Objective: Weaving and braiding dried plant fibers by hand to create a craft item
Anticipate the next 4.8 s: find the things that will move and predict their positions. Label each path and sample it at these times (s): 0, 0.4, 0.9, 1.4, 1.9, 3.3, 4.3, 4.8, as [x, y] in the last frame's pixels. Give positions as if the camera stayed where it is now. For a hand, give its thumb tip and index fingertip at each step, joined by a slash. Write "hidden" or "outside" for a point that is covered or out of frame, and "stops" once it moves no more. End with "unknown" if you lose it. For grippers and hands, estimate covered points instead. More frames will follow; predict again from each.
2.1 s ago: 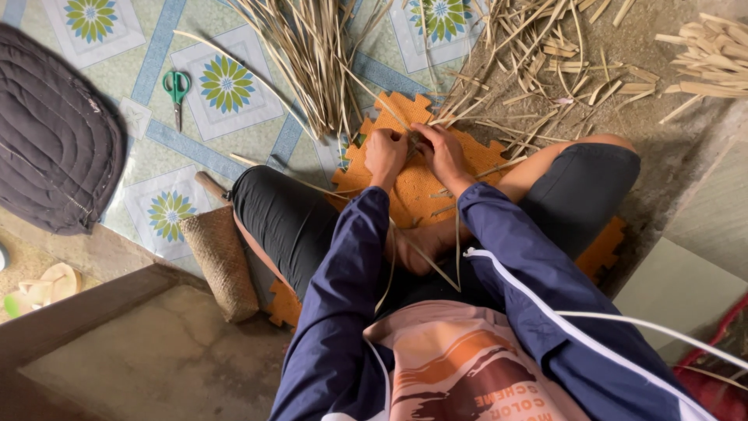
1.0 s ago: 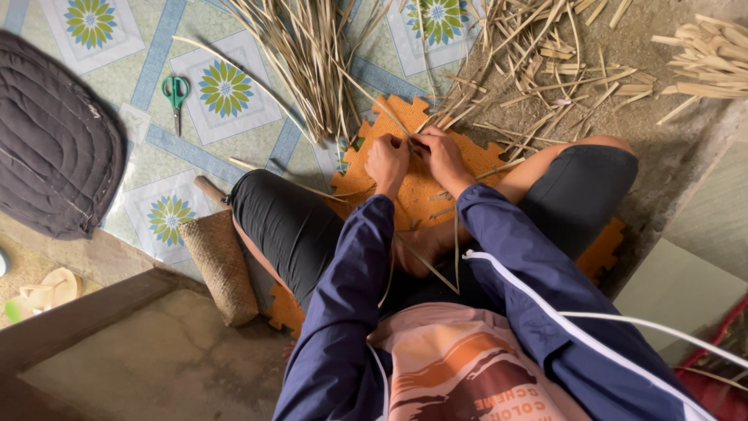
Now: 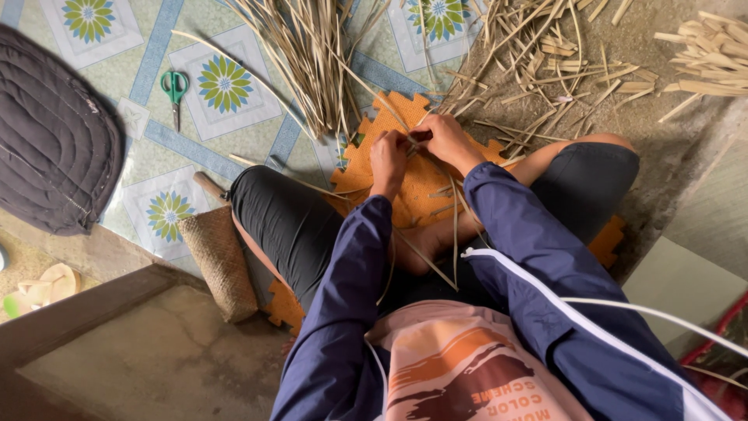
left hand: [406, 142]/[405, 142] [407, 143]/[405, 142] [411, 146]/[406, 145] [407, 152]/[405, 152] [414, 160]/[410, 149] [415, 164]/[418, 151] [416, 159]/[416, 148] [414, 164]/[417, 158]
right hand: [414, 143]/[407, 130] [414, 143]/[406, 129] [410, 140]/[407, 130] [408, 134]/[409, 131] [411, 133]/[409, 129] [401, 132]/[406, 118] [411, 125]/[412, 125] [421, 139]/[421, 140]

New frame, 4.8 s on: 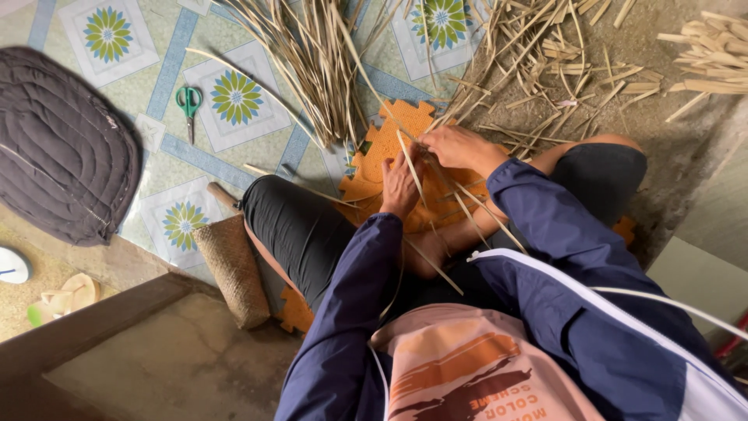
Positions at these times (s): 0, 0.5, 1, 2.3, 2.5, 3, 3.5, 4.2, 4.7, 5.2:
small woven piece of dried fiber strips: [420, 146] [421, 147] [426, 149] [425, 148] [428, 143] [430, 141] [430, 136] [433, 141] stops
left hand: [419, 171]/[422, 164] [416, 169]/[423, 162] [420, 165]/[423, 161] [423, 157]/[423, 154] [424, 152]/[425, 152] [422, 139]/[422, 142] [428, 138]/[423, 145] [432, 153]/[425, 142] [430, 151]/[425, 140] [429, 146]/[428, 144]
right hand: [426, 146]/[426, 147] [433, 155]/[437, 145] [430, 160]/[433, 158] [448, 211]/[447, 211] [455, 193]/[446, 198] [453, 182]/[455, 167] [464, 168]/[466, 162] [436, 149]/[432, 139] [457, 172]/[453, 150] [447, 157]/[455, 161]

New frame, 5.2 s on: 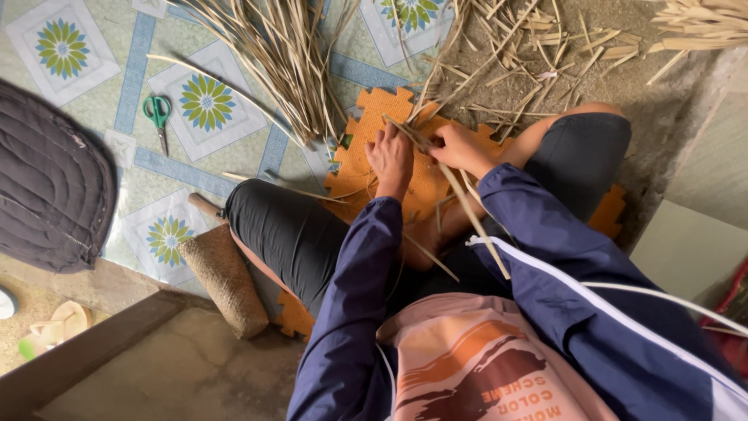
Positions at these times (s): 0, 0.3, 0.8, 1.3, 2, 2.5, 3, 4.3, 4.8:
small woven piece of dried fiber strips: [415, 137] [408, 133] [403, 133] [401, 132] [404, 133] [405, 132] [406, 130] [399, 140] [404, 136]
left hand: [407, 139]/[406, 137] [404, 141]/[406, 142] [406, 144]/[408, 141] [405, 138]/[401, 125] [399, 139]/[402, 129] [403, 144]/[403, 125] [408, 143]/[400, 129] [382, 110]/[366, 89] [399, 135]/[395, 135]
right hand: [427, 149]/[434, 152] [417, 127]/[413, 124] [409, 128]/[403, 126] [410, 132]/[402, 127] [415, 127]/[406, 128] [420, 128]/[412, 131] [422, 136]/[417, 130] [404, 139]/[403, 135] [405, 135]/[404, 133]

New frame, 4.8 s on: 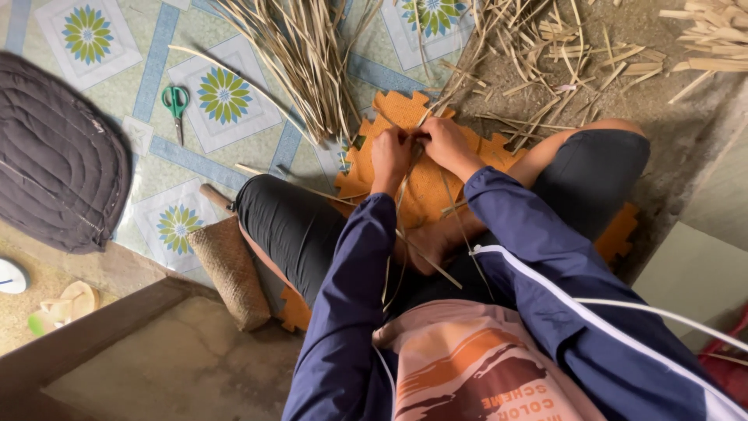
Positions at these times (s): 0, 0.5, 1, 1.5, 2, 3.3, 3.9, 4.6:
left hand: [411, 139]/[406, 139] [419, 155]/[404, 147] [418, 154]/[405, 147] [408, 138]/[404, 138] [425, 151]/[418, 144] [418, 153]/[418, 147] [424, 149]/[423, 141] [319, 137]/[319, 147]
right hand: [417, 139]/[416, 137] [422, 137]/[409, 136] [422, 137]/[408, 138] [431, 138]/[416, 137] [436, 132]/[422, 131] [425, 144]/[432, 139] [427, 141]/[425, 140] [423, 141]/[416, 137]

